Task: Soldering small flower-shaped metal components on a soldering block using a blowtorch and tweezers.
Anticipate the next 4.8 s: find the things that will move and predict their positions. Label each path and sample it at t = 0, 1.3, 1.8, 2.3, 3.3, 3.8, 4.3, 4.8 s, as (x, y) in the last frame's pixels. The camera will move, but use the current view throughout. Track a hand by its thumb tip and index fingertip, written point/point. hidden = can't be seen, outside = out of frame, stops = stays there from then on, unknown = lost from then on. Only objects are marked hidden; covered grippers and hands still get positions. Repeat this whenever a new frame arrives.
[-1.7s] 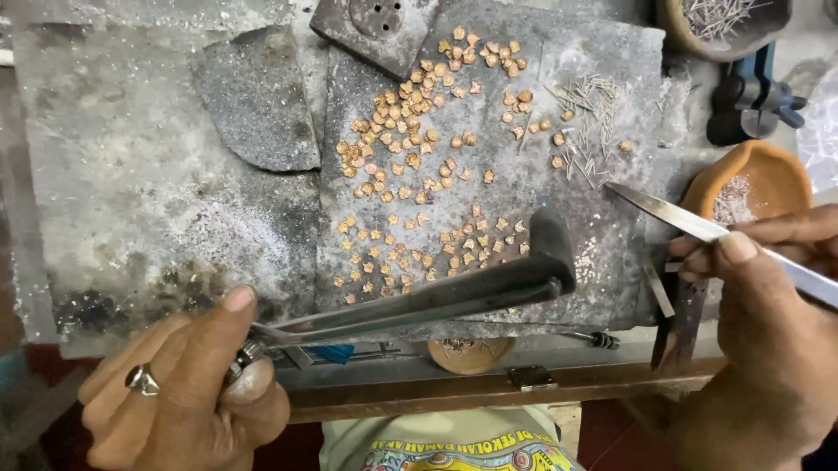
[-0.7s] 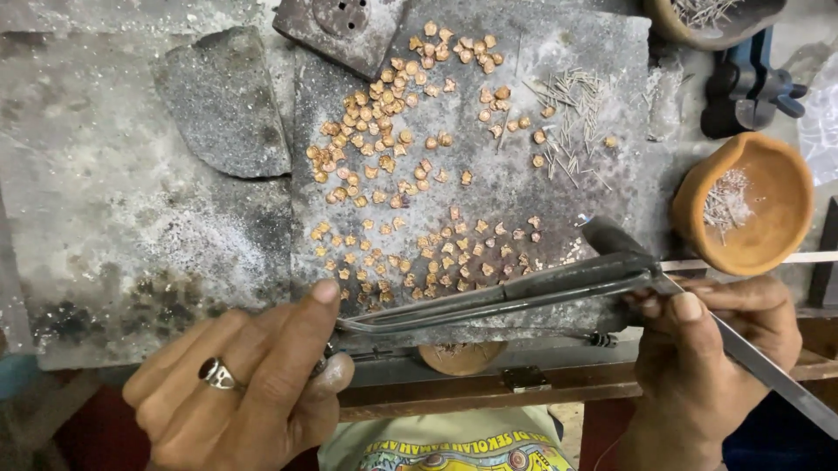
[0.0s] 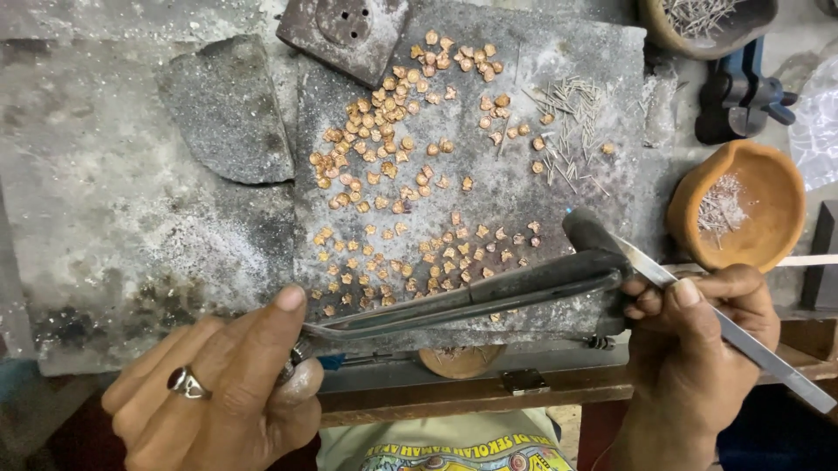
metal blowtorch: (452, 306) (467, 310) (478, 314) (486, 320) (489, 305) (487, 301) (486, 302) (301, 291)
long steel tweezers: (714, 322) (686, 343) (682, 358) (693, 349) (690, 351) (684, 348) (685, 350) (665, 344)
left hand: (295, 349)/(294, 291) (313, 357)/(321, 296) (324, 350)/(335, 296) (338, 359)/(341, 299) (350, 356)/(354, 292) (350, 352)/(353, 290) (348, 356)/(351, 290) (125, 392)/(114, 307)
right hand: (679, 282)/(689, 294) (664, 318)/(689, 324) (651, 328)/(673, 333) (671, 326)/(691, 328) (662, 320)/(682, 326) (658, 315)/(680, 325) (658, 313)/(682, 328) (645, 322)/(675, 332)

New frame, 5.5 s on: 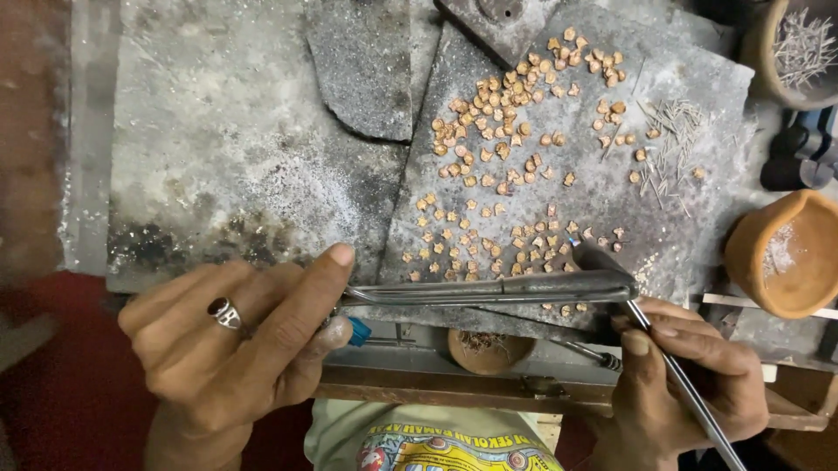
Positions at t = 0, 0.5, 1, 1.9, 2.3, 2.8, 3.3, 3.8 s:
metal blowtorch: (478, 292) (476, 289) (484, 289) (486, 285) (467, 272) (457, 270) (453, 275) (457, 303)
long steel tweezers: (670, 366) (667, 364) (673, 365) (666, 360) (664, 357) (669, 357) (675, 362) (796, 347)
left hand: (328, 326)/(349, 250) (329, 317)/(347, 249) (339, 322)/(357, 250) (344, 321)/(359, 248) (314, 317)/(318, 241) (308, 316)/(302, 239) (312, 313)/(308, 239) (300, 315)/(316, 263)
right hand: (640, 334)/(666, 346) (636, 332)/(664, 345) (641, 328)/(666, 344) (637, 326)/(664, 342) (632, 328)/(663, 341) (635, 334)/(673, 341) (629, 336)/(662, 333) (745, 305)/(780, 308)

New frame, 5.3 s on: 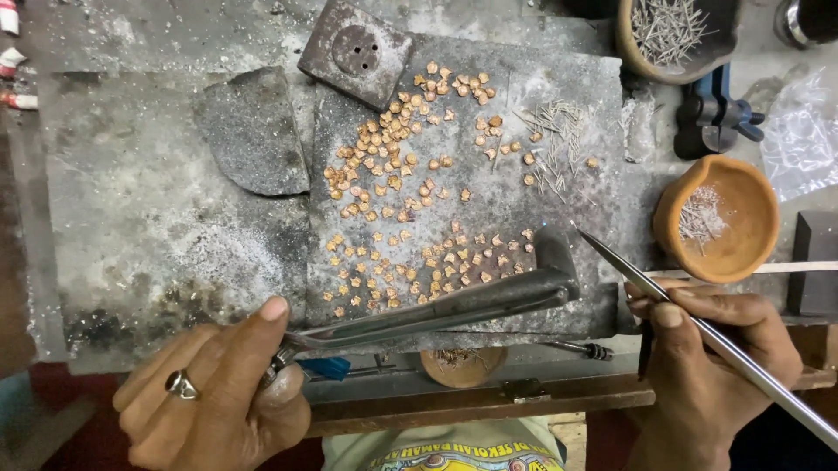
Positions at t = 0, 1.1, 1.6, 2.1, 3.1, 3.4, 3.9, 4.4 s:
metal blowtorch: (426, 317) (417, 321) (418, 317) (446, 313) (473, 283) (472, 281) (473, 284) (331, 288)
long steel tweezers: (707, 334) (690, 341) (724, 359) (679, 351) (665, 336) (661, 336) (662, 336) (656, 328)
left hand: (259, 355)/(276, 307) (266, 375)/(267, 314) (272, 372)/(272, 310) (315, 368)/(316, 299) (355, 340)/(355, 275) (357, 341)/(355, 276) (357, 347)/(358, 277) (173, 380)/(173, 308)
right hand: (662, 306)/(682, 307) (628, 310)/(653, 300) (648, 324)/(665, 318) (638, 322)/(661, 312) (626, 305)/(649, 299) (625, 308)/(647, 301) (626, 305)/(649, 299) (632, 311)/(655, 308)

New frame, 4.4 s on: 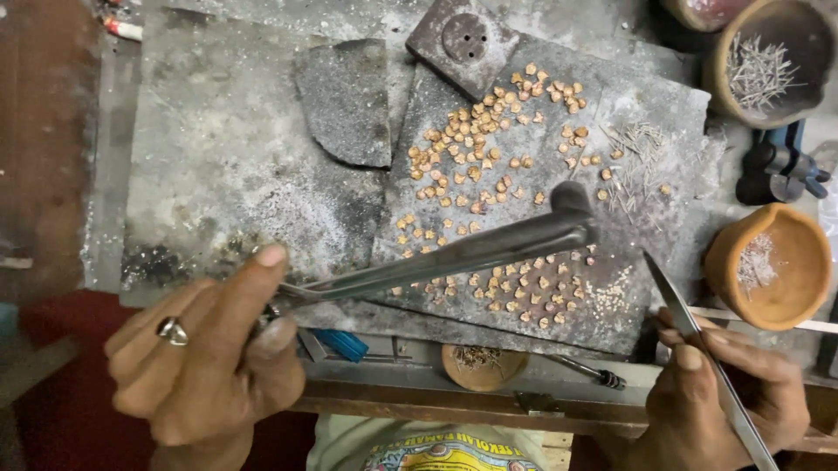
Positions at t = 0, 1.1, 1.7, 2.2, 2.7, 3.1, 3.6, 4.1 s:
metal blowtorch: (429, 266) (409, 311) (434, 310) (435, 310) (438, 307) (438, 306) (413, 298) (399, 316)
long steel tweezers: (710, 364) (628, 379) (630, 385) (629, 387) (627, 389) (625, 386) (624, 383) (632, 383)
left hand: (275, 327)/(275, 257) (268, 341)/(292, 275) (301, 332)/(318, 275) (304, 331)/(323, 274) (305, 330)/(324, 274) (305, 329)/(324, 273) (265, 326)/(274, 268) (254, 329)/(267, 278)
right hand: (688, 343)/(710, 344) (596, 350)/(616, 351) (597, 356)/(616, 350) (594, 352)/(613, 350) (590, 347)/(612, 351) (590, 348)/(610, 352) (592, 351)/(611, 352) (603, 374)/(636, 362)

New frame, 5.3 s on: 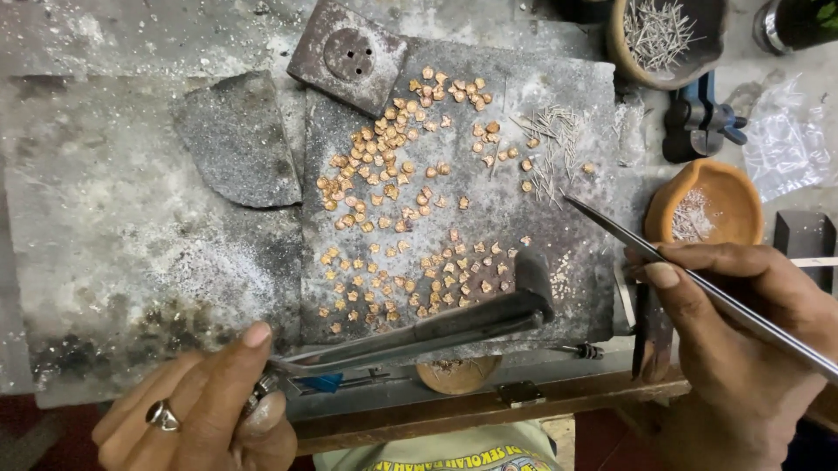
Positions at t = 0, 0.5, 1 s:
metal blowtorch: (403, 343) (464, 327) (476, 321)
long steel tweezers: (700, 285) (698, 347) (672, 343)
left hand: (258, 385)/(264, 328) (334, 379)/(333, 315) (351, 371)/(350, 312)
right hand: (653, 263)/(678, 259) (641, 321)/(673, 309) (638, 321)/(659, 318)

